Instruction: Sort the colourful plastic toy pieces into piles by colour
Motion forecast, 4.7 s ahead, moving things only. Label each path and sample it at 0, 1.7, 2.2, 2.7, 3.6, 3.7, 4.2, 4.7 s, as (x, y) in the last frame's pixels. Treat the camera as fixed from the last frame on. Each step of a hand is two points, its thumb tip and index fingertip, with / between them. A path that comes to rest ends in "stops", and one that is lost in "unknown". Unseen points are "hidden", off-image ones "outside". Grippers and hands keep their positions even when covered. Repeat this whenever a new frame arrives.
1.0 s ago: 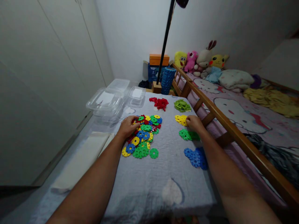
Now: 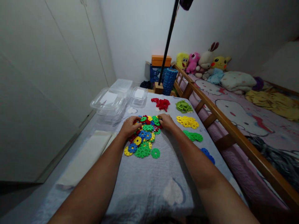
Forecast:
green plastic gear disc: (143, 119) (143, 119) (144, 121) (142, 121) (194, 134) (194, 134) hidden hidden
right hand: (160, 120)/(156, 119) (149, 121)/(147, 115) (144, 124)/(144, 120) (144, 119)/(144, 120) (195, 134)/(193, 135) (195, 133)/(193, 134) (157, 135)/(154, 131) (147, 132)/(147, 130)

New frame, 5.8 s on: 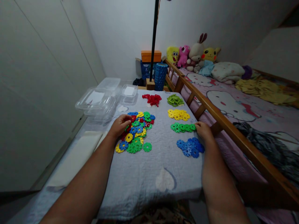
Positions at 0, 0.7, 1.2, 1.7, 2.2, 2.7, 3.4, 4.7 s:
blue plastic gear disc: (152, 117) (152, 117) (151, 119) (156, 118) (189, 136) (195, 141) hidden hidden
small red plastic piece: (152, 123) (152, 123) (152, 123) (152, 123) (152, 123) (152, 123) (152, 123) (153, 105)
right hand: (195, 126)/(192, 127) (182, 120)/(178, 119) (150, 121)/(149, 116) (157, 117)/(154, 118) (190, 134)/(189, 133) (195, 140)/(194, 141) (161, 129)/(156, 128) (155, 108)/(153, 107)

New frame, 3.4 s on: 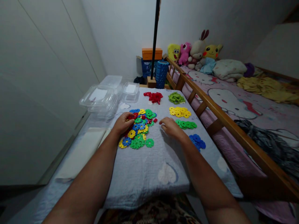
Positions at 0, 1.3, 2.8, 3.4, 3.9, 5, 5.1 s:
small red plastic piece: (156, 121) (155, 103) hidden hidden hidden hidden hidden
left hand: (134, 121)/(134, 117) (134, 120)/(135, 117) (133, 119)/(135, 117) (133, 119)/(135, 117) (133, 116)/(134, 115) (127, 110)/(131, 112) (127, 110)/(131, 112)
right hand: (163, 125)/(158, 125) (157, 105)/(154, 104) (152, 105)/(153, 103) (152, 102)/(150, 100) (151, 105)/(147, 103) (136, 116)/(136, 116) (136, 116)/(136, 116)

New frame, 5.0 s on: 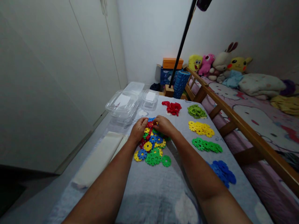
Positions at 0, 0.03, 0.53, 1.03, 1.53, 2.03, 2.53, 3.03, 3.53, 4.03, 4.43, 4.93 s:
small red plastic piece: (151, 124) (151, 124) (171, 108) (169, 106) hidden hidden hidden hidden hidden hidden hidden hidden
long red plastic piece: (149, 135) (149, 135) (149, 135) (149, 135) (149, 135) (149, 133) (149, 135) (169, 110) hidden hidden hidden hidden
small red plastic piece: hidden hidden hidden hidden hidden (145, 125) (145, 125) (145, 125) (145, 125) (145, 125) (147, 123) (167, 107)
left hand: (147, 119)/(149, 121) (147, 119)/(149, 121) (150, 122)/(150, 121) (150, 122)/(150, 121) (147, 120)/(149, 120) (142, 116)/(146, 118) (144, 117)/(147, 119) (147, 120)/(149, 121) (144, 117)/(148, 118) (140, 115)/(144, 116) (141, 116)/(145, 116) (145, 117)/(147, 117)
right hand: (154, 126)/(153, 126) (154, 126)/(153, 126) (170, 106)/(170, 107) (169, 107)/(166, 105) (162, 112)/(160, 111) (153, 129)/(149, 128) (154, 131)/(153, 131) (170, 111)/(169, 109) (168, 107)/(166, 107) (146, 125)/(144, 122) (148, 124)/(146, 122) (167, 110)/(166, 109)

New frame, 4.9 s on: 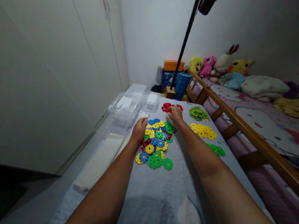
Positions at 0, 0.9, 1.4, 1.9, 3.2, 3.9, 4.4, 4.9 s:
blue plastic gear disc: (156, 121) (156, 120) (155, 126) (187, 136) hidden hidden hidden hidden
yellow plastic gear disc: hidden hidden hidden hidden hidden (170, 146) (175, 146) (200, 129)
left hand: (147, 119)/(148, 120) (148, 119)/(150, 119) (152, 124)/(154, 126) (154, 127)/(154, 127) (150, 124)/(150, 125) (163, 142)/(162, 136) (157, 126)/(155, 123) (158, 139)/(156, 130)
right hand: (168, 112)/(168, 111) (156, 120)/(155, 117) (155, 127)/(152, 125) (185, 132)/(183, 129) (195, 156)/(192, 155) (170, 151)/(168, 142) (179, 152)/(173, 141) (201, 133)/(199, 127)

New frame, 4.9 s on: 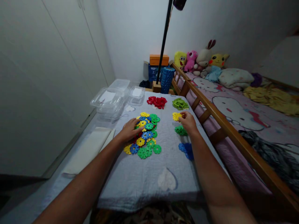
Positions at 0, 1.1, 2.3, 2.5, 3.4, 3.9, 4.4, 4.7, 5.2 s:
green plastic gear disc: (149, 126) (149, 126) (179, 128) (181, 130) hidden hidden hidden hidden hidden
green plastic gear disc: (154, 134) (154, 134) (154, 134) (154, 134) (154, 132) (161, 131) (192, 131) (192, 131) hidden
right hand: (179, 119)/(178, 115) (157, 127)/(154, 123) (182, 127)/(180, 125) (185, 129)/(183, 127) (154, 135)/(153, 129) (163, 131)/(160, 130) (194, 129)/(192, 127) (195, 130)/(193, 129) (188, 135)/(186, 135)

